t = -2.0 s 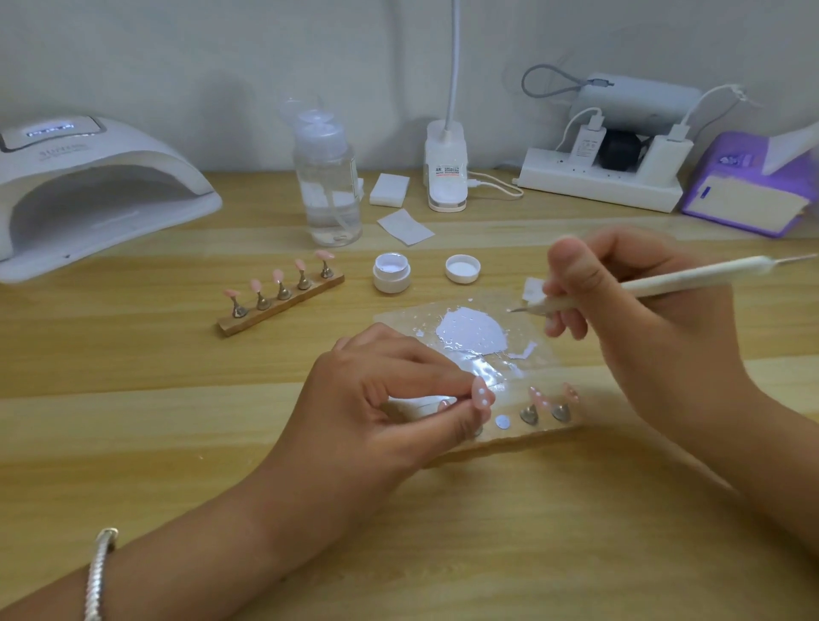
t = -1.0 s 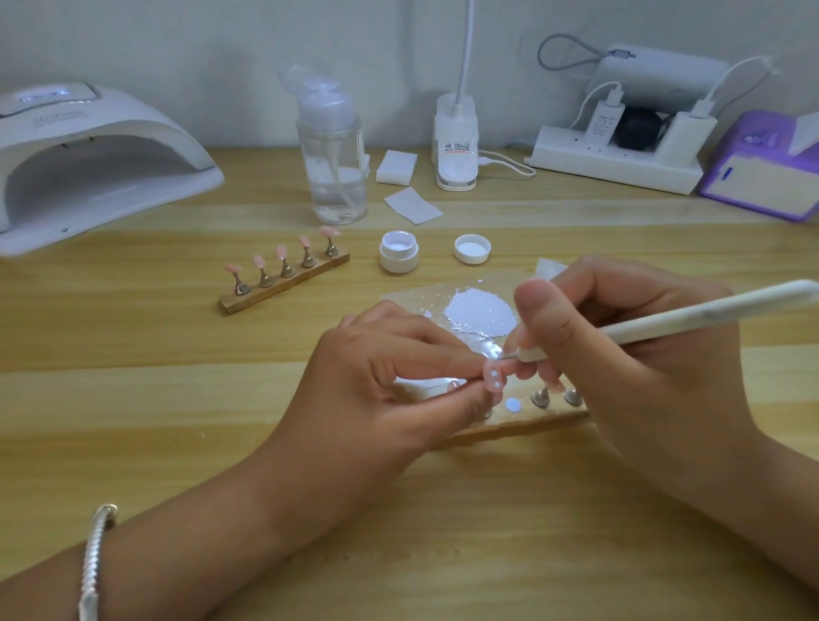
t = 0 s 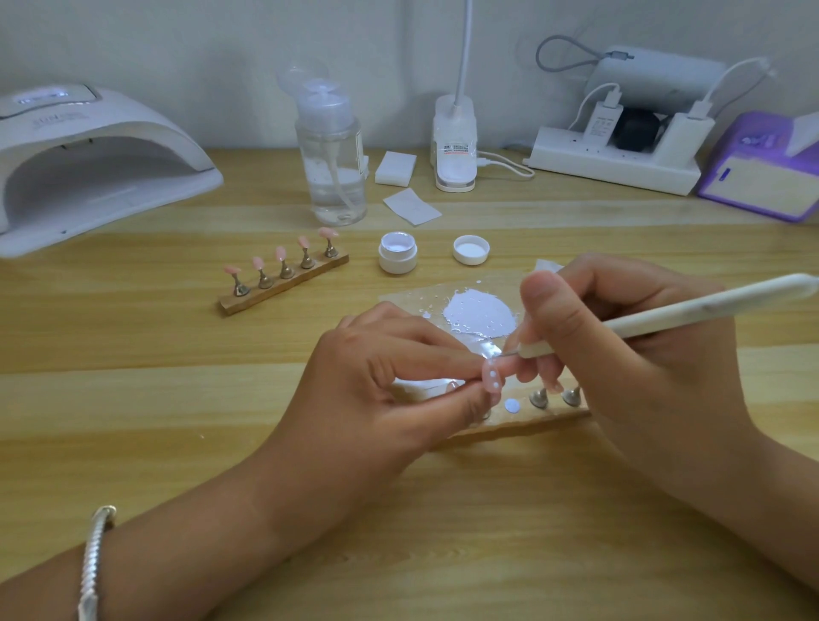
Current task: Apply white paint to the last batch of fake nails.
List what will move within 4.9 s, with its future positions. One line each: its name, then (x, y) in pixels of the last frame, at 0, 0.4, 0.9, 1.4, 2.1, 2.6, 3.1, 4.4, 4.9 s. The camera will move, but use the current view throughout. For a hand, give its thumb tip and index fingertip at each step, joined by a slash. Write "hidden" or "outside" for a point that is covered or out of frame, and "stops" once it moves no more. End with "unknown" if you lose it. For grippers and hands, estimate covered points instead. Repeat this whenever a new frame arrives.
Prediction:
white dotting pen: (668, 318) (663, 320) (661, 318) (661, 318) (727, 246) (700, 293) (702, 286) (635, 272) (654, 279)
pink fake nail on metal stand: (491, 376) (492, 378) (492, 377) (492, 379) (492, 376) (489, 368) (466, 326) (479, 349) (475, 338)
small white wipe: (546, 266) (546, 266) (546, 266) (546, 266) (546, 266) (546, 266) (546, 266) (574, 268) (536, 289)
left hand: (510, 394)/(524, 374) (511, 390)/(523, 378) (515, 390)/(522, 381) (514, 393)/(524, 383) (508, 388)/(509, 390) (506, 372)/(507, 377) (472, 332)/(498, 324) (494, 360)/(505, 340) (493, 349)/(501, 336)
right hand: (534, 268)/(530, 339) (521, 281)/(521, 348) (524, 277)/(525, 346) (523, 281)/(520, 345) (643, 163)/(614, 247) (591, 214)/(576, 300) (582, 219)/(564, 277) (597, 255)/(583, 255) (558, 254)/(544, 248)

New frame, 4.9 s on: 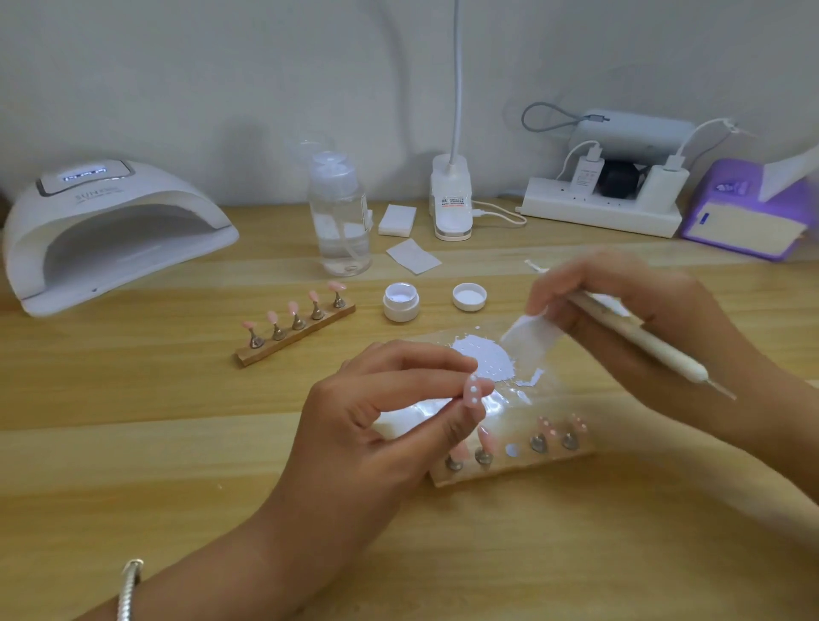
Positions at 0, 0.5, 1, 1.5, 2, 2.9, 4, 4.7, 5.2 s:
white dotting pen: (632, 332) (569, 403) (578, 395) (602, 375) (572, 415) (592, 435) (594, 432) (603, 443) (606, 447)
pink fake nail on metal stand: (472, 391) (474, 392) (467, 383) (467, 387) (456, 377) (465, 388) (470, 396) stops
small white wipe: (529, 338) (499, 377) (487, 360) (489, 358) (506, 369) (484, 379) (480, 378) (484, 389) (485, 393)
left hand: (489, 400)/(496, 388) (477, 395)/(492, 389) (471, 387)/(488, 372) (473, 391)/(487, 367) (461, 382)/(480, 356) (474, 391)/(482, 401) (479, 401)/(487, 394) (480, 405)/(487, 402) (478, 402)/(484, 400)
right hand: (546, 307)/(532, 304) (485, 378)/(500, 352) (487, 380)/(479, 357) (507, 348)/(496, 348) (485, 390)/(473, 347) (489, 386)/(488, 376) (488, 383)/(484, 373) (484, 401)/(474, 371) (486, 411)/(477, 373)

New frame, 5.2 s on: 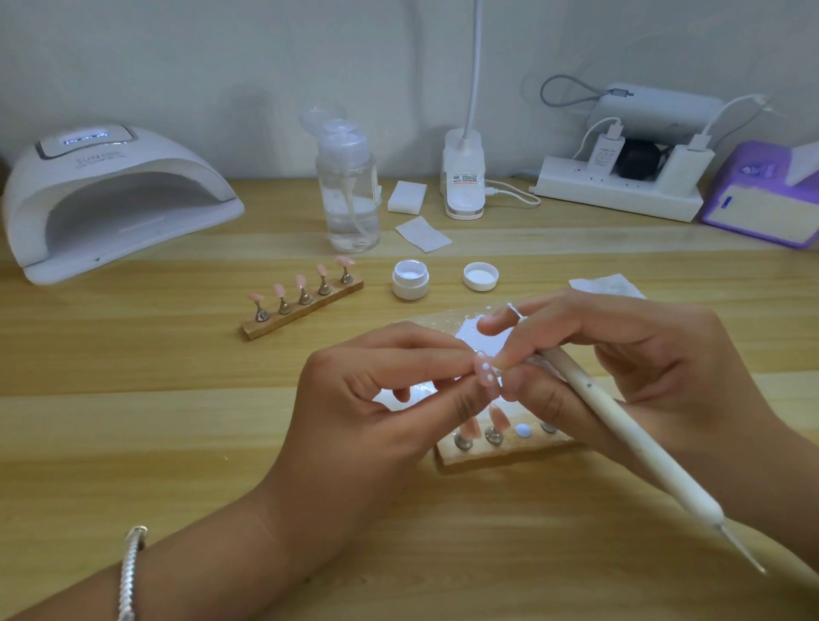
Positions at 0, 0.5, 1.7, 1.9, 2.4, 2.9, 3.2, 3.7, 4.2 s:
white dotting pen: (627, 428) (628, 423) (617, 424) (619, 416) (634, 355) (625, 397) (620, 402) (621, 407) (623, 417)
pink fake nail on metal stand: (486, 373) (480, 360) (490, 379) (494, 382) (488, 364) (483, 359) (490, 368) (487, 361) (476, 346)
small white wipe: (499, 371) (503, 362) (499, 365) (500, 363) (523, 312) (507, 343) (502, 350) (499, 353) (499, 364)
left hand: (493, 379)/(500, 377) (492, 372)/(498, 374) (497, 386)/(504, 389) (494, 388)/(505, 390) (486, 366)/(514, 361) (477, 347)/(503, 380) (480, 360)/(509, 390) (482, 355)/(508, 385) (476, 341)/(500, 370)
right hand: (500, 389)/(493, 349) (502, 381)/(495, 341) (501, 375)/(501, 361) (502, 372)/(503, 363) (530, 323)/(527, 317) (515, 349)/(508, 343) (507, 357)/(502, 343) (509, 359)/(500, 348) (498, 369)/(502, 363)

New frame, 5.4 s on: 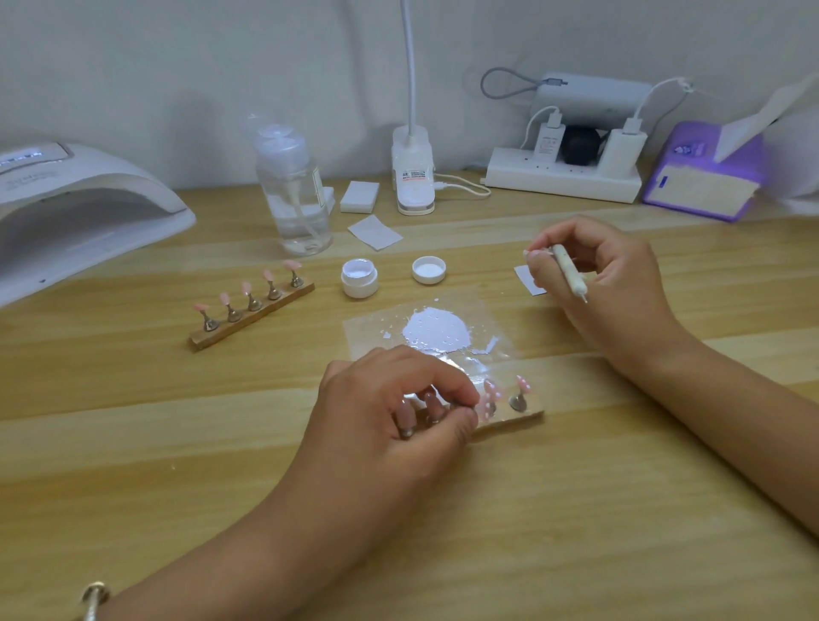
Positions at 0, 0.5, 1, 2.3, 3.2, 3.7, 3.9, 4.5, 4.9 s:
white dotting pen: (569, 271) (568, 271) (564, 271) (564, 274) (569, 279) (550, 364) (545, 369) (535, 379) (535, 383)
pink fake nail on metal stand: (482, 408) (485, 402) (480, 400) (464, 401) stops
pink fake nail on metal stand: (491, 393) (491, 393) (491, 393) (491, 393) (490, 371) (448, 341) stops
small white wipe: hidden hidden hidden hidden hidden (491, 309) (465, 323) (483, 324) (484, 326)
left hand: (499, 419)/(486, 403) (480, 417)/(486, 414) (484, 412)/(483, 417) (504, 427)/(496, 377) (496, 363)/(494, 367) (454, 345)/(458, 337) (458, 344)/(459, 339) (460, 346)/(460, 349) (457, 351)/(457, 352)
right hand: (529, 254)/(531, 257) (532, 253)/(529, 255) (527, 255)/(526, 256) (524, 264)/(526, 263) (525, 266)/(527, 266) (465, 321)/(467, 314) (462, 333)/(464, 322) (462, 342)/(460, 326) (461, 344)/(455, 331)

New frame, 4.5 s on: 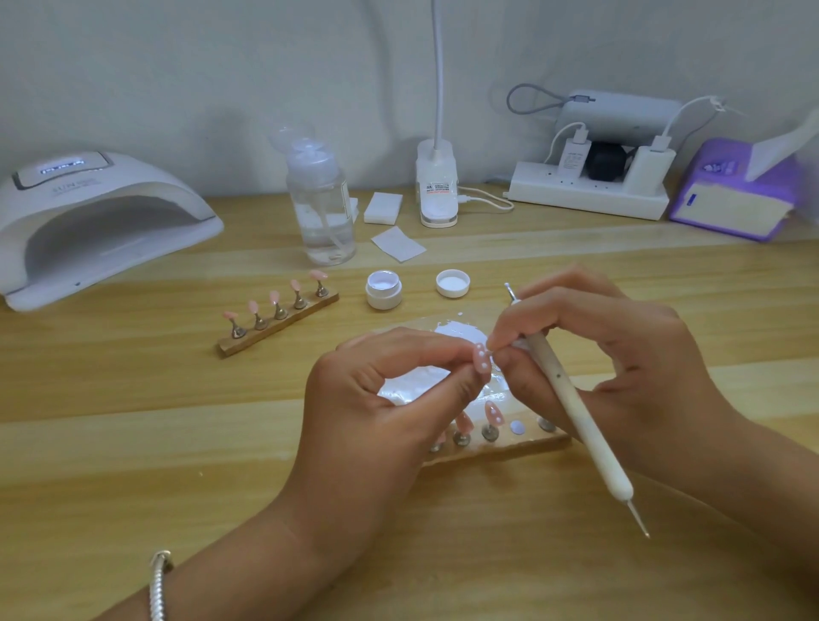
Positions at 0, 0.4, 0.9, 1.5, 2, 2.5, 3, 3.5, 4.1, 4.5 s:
white dotting pen: (572, 403) (571, 406) (563, 417) (607, 310) (598, 310) (574, 312) (647, 273) (556, 310) stops
pink fake nail on metal stand: (482, 360) (481, 360) (476, 354) (543, 406) (527, 411) (522, 418) stops
pink fake nail on metal stand: (463, 428) (463, 428) (463, 428) (463, 428) (463, 428) (463, 428) (484, 442) (403, 340) (419, 357) (420, 357)
small white wipe: (517, 344) (518, 346) (542, 368) (584, 279) (578, 282) (561, 289) (549, 300) hidden hidden hidden
left hand: (494, 366)/(494, 369) (490, 370)/(490, 371) (488, 371)/(487, 377) (565, 412)/(557, 397) (545, 419)/(542, 391) (482, 449)/(473, 419) (471, 425)/(471, 441) (422, 357)/(427, 349) (431, 368)/(442, 363) (435, 368)/(443, 354)
right hand: (495, 362)/(494, 346) (495, 364)/(488, 350) (492, 366)/(493, 361) (562, 287)/(566, 284) (555, 290)/(559, 287) (556, 301)/(547, 286) (596, 244)/(581, 234) (512, 300)/(506, 339) (515, 298)/(508, 337) (519, 293)/(509, 332)

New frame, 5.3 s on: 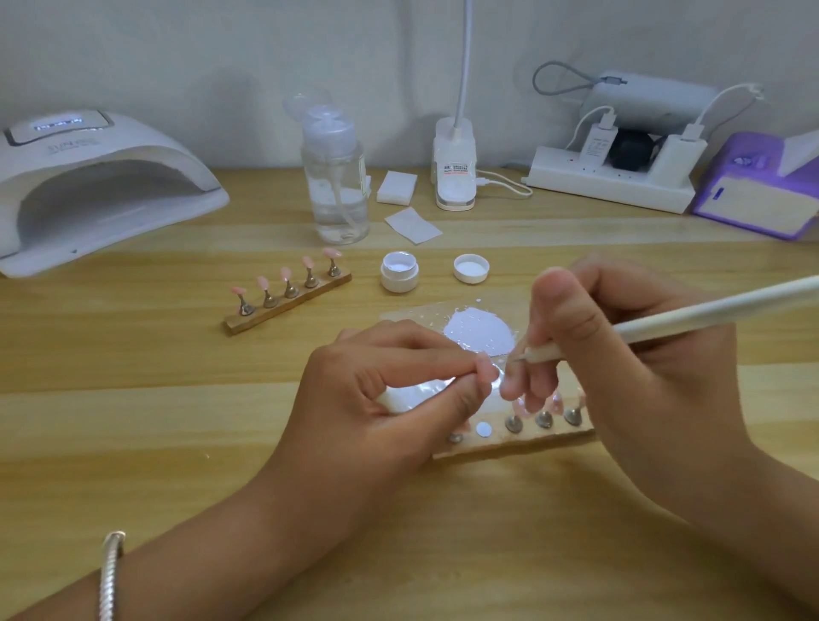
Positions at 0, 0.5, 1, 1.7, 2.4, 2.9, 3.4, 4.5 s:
white dotting pen: (672, 321) (661, 344) (659, 338) (660, 339) (627, 278) (586, 305) (609, 293) (662, 353)
pink fake nail on metal stand: (484, 366) (488, 370) (489, 370) (485, 369) (471, 354) (454, 344) (457, 349) (489, 374)
left hand: (494, 381)/(505, 384) (501, 375)/(511, 377) (500, 377)/(511, 381) (495, 378)/(506, 378) (480, 359)/(479, 393) (471, 356)/(479, 364) (472, 356)/(476, 367) (534, 402)/(503, 383)
right hand: (541, 277)/(544, 349) (527, 288)/(533, 354) (524, 288)/(529, 353) (507, 294)/(521, 360) (594, 215)/(536, 292) (540, 274)/(535, 322) (569, 251)/(542, 298) (553, 303)/(550, 374)

